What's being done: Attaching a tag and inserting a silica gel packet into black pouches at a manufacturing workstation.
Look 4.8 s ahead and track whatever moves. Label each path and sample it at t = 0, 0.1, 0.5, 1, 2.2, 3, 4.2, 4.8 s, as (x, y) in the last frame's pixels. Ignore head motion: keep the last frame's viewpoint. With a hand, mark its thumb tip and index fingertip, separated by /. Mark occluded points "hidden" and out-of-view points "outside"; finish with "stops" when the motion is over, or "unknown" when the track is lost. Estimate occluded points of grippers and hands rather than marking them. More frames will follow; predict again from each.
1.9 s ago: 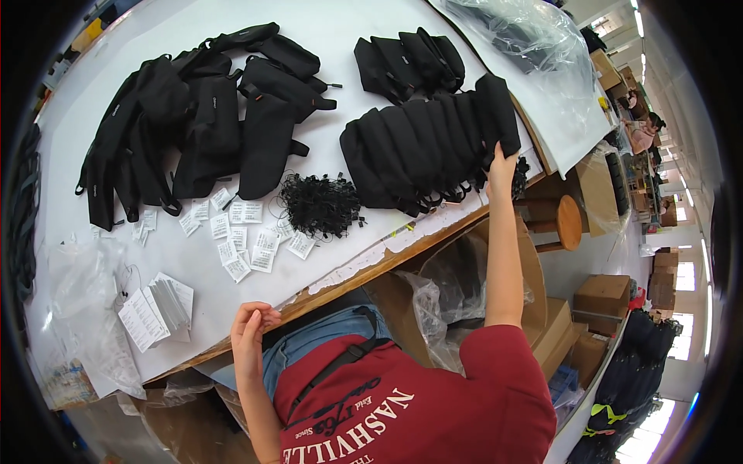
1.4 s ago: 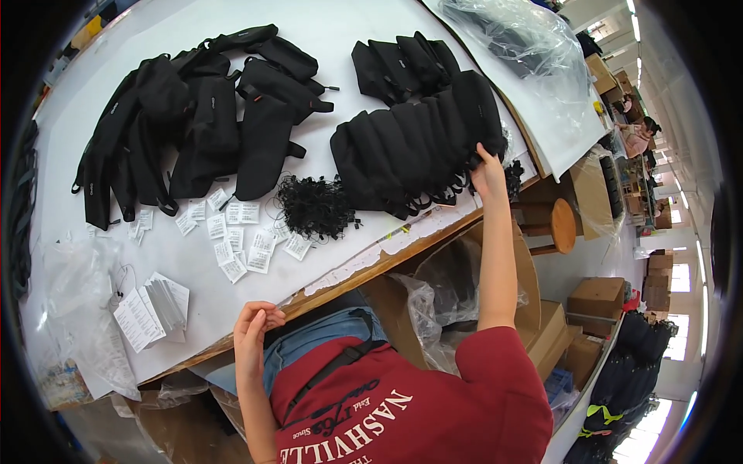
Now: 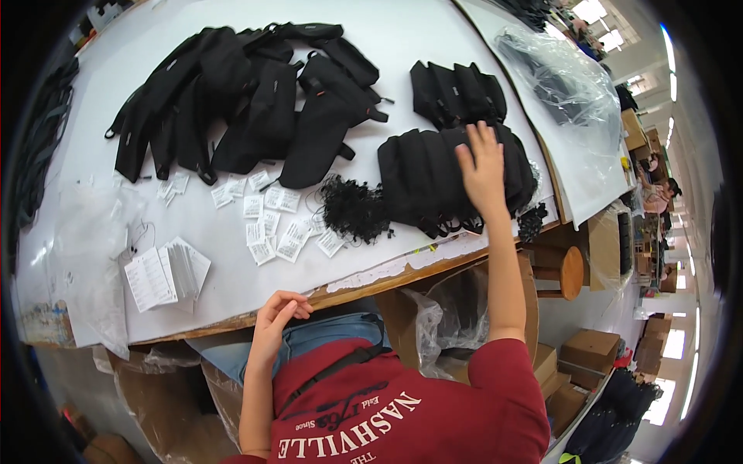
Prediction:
black tag string: hidden hidden hidden hidden (322, 261) (292, 255) (284, 283) (281, 290)
black and white folded hang tag: (147, 281) (147, 281) (147, 281) (147, 281) (147, 281) (159, 270) (273, 302) (268, 304)
right hand: (457, 152)/(470, 129) (417, 175)/(417, 148) (397, 193)/(391, 180) (393, 205)/(387, 190) (309, 240)/(313, 244) (312, 258)/(314, 252) (288, 287)/(290, 282) (287, 297)/(289, 292)

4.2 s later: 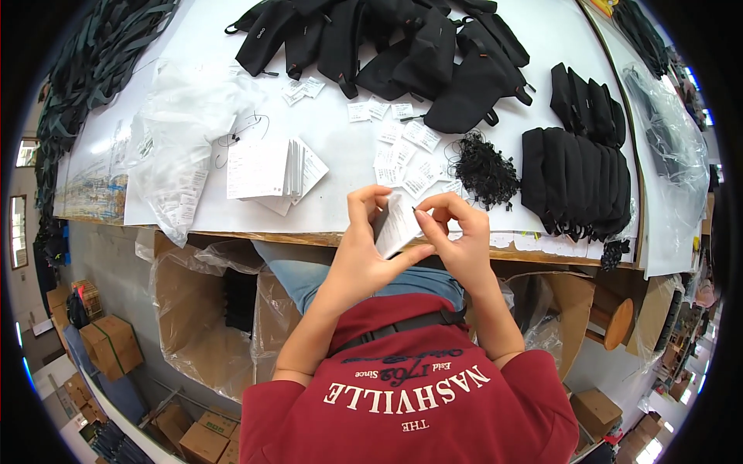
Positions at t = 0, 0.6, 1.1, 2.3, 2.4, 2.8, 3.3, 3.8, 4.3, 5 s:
black zip pouch: (339, 50) (339, 50) (339, 50) (360, 116) (361, 140) (364, 170) stops
black tag string: (416, 211) (410, 217) (414, 233) (417, 200) (396, 205) (380, 233) (382, 236) (367, 230) (381, 231) (385, 245)
black and white folded hang tag: (397, 226) (387, 227) (391, 253) (423, 200) (414, 190) (398, 209) (399, 210) (384, 224) stops
left hand: (421, 239)/(388, 194) (392, 228)/(394, 216) (394, 231)/(402, 234) (373, 160)/(369, 161) (369, 192)/(369, 192) (367, 233)/(370, 224) (371, 238)/(371, 230) (351, 230)/(350, 228) (369, 239)/(367, 235) (377, 245)/(372, 242)
right hand: (419, 216)/(422, 212) (414, 225)/(417, 221) (419, 234)/(422, 228) (419, 205)/(418, 208) (404, 209)/(406, 208) (386, 237)/(386, 231) (386, 240)/(386, 234) (392, 235)/(390, 228) (400, 230)/(397, 224) (390, 243)/(397, 240)

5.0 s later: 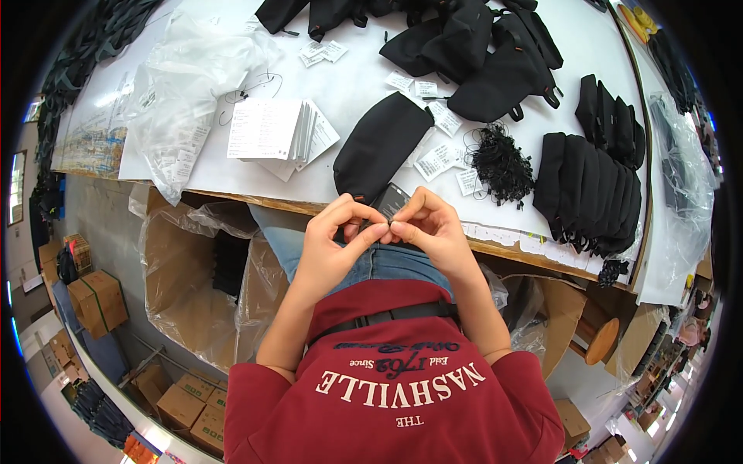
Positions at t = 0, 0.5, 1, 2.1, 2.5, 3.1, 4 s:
black zip pouch: (381, 144) (383, 149) (396, 189) (407, 220) (399, 223) (391, 209) (382, 184)
black tag string: (389, 226) (392, 247) hidden hidden hidden hidden hidden
black and white folded hang tag: (392, 203) (407, 243) (416, 261) hidden hidden hidden (408, 239)
left hand: (381, 225)/(376, 220) (391, 250)/(387, 244) (381, 209)/(394, 197) (372, 229)/(387, 213) (367, 230)/(380, 220) (361, 247)/(377, 235) (370, 212)/(392, 204)
right hand: (395, 225)/(402, 222) (417, 201)/(416, 203) (407, 205)/(413, 206) (420, 225)/(427, 222) unknown

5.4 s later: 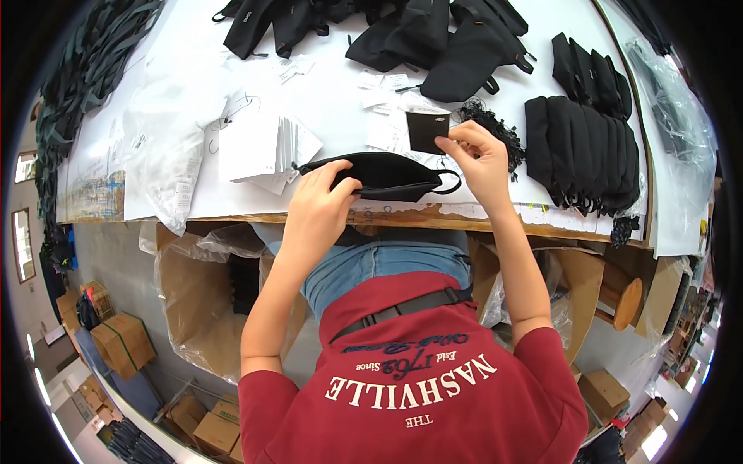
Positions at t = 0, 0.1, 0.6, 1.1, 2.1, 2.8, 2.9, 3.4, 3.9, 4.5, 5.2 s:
black zip pouch: (374, 176) (373, 176) (375, 172) (384, 175) (387, 177) (386, 178) (386, 178) (385, 183) (390, 188) (388, 186) (367, 191)
black and white folded hang tag: (427, 131) (410, 137) (384, 164) hidden hidden hidden hidden hidden hidden hidden hidden
white silica gel packet: (427, 111) (405, 117) (370, 156) (381, 163) (401, 176) hidden hidden hidden hidden hidden hidden
left hand: (351, 196)/(352, 186) (354, 194)/(356, 185) (361, 193)/(361, 183) (385, 168)/(376, 162) (389, 186)/(386, 176) (392, 201)/(394, 184) (392, 200)/(395, 183) (417, 206)/(432, 182) (402, 209)/(401, 192) (397, 208)/(401, 180) (356, 199)/(348, 174)
right hand: (439, 143)/(445, 142) (426, 146)/(434, 145) (411, 169)/(414, 161) (409, 197)/(407, 178) (413, 197)/(409, 182) (456, 175)/(458, 170) (458, 174)/(461, 171) (453, 184)/(460, 177) (465, 189)/(462, 188) (467, 179)/(471, 165) (412, 215)/(416, 199)

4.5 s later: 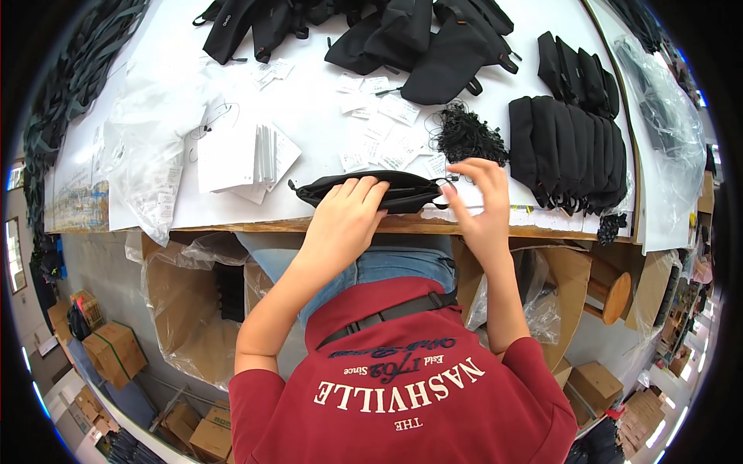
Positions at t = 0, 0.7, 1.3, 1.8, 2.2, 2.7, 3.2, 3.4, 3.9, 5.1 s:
black zip pouch: (370, 191) (349, 198) (369, 226) (318, 192) (317, 195) (304, 197) (295, 197) (294, 199) (306, 198) (383, 217)
left hand: (380, 213)/(383, 185) (338, 206)/(330, 180) (369, 213)/(374, 190) (298, 163)/(312, 170) (302, 168)/(316, 176) (284, 169)/(304, 178) (269, 174)/(291, 179) (265, 175)/(287, 180) (282, 174)/(304, 177) (324, 215)/(317, 182)
right hand: (450, 184)/(455, 169) (395, 221)/(398, 205) (388, 169)/(389, 161) (374, 261)/(374, 252) (369, 259)/(368, 251) (370, 250)/(365, 237) (374, 273)/(380, 264) (375, 281)/(380, 269) (377, 260)/(376, 250) (421, 238)/(412, 199)

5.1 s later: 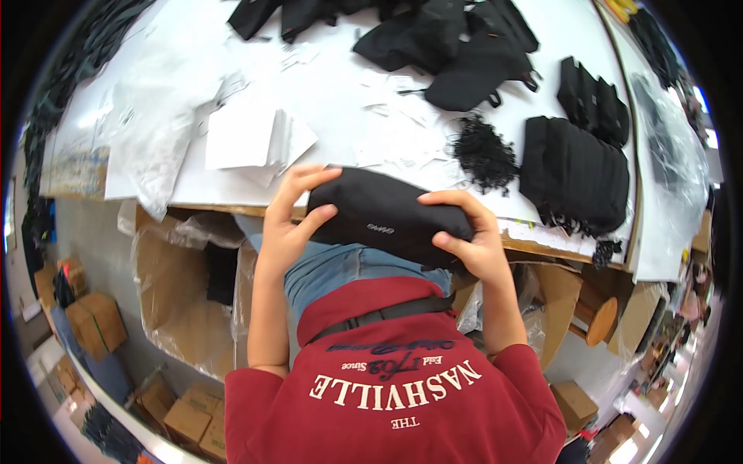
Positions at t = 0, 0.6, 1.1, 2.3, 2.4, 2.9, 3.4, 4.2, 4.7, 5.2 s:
black zip pouch: (389, 217) (607, 161) (577, 153) stops
black tag string: hidden hidden hidden hidden hidden hidden (453, 133) (488, 112) (576, 97) (402, 202)
black and white folded hang tag: (239, 139) (239, 139) (239, 139) (239, 139) (239, 139) (239, 139) (237, 136) (236, 136) (250, 133) (366, 195)
left hand: (329, 209)/(326, 174) (333, 206)/(342, 198) (346, 221)/(354, 218) (347, 224)/(355, 221) (347, 224)/(355, 222) (302, 203)/(310, 202) (234, 143)/(206, 131) (233, 140)/(201, 128) (248, 144)/(229, 136) (388, 210)/(373, 170)
right hand: (427, 241)/(421, 202) (606, 188)/(621, 185) (556, 170)/(591, 161) (554, 187)/(569, 196) (554, 188)/(568, 201) (555, 195)/(591, 191) (450, 138)/(458, 137) (496, 112)/(500, 114) (574, 96)/(575, 95) (405, 195)/(409, 196)

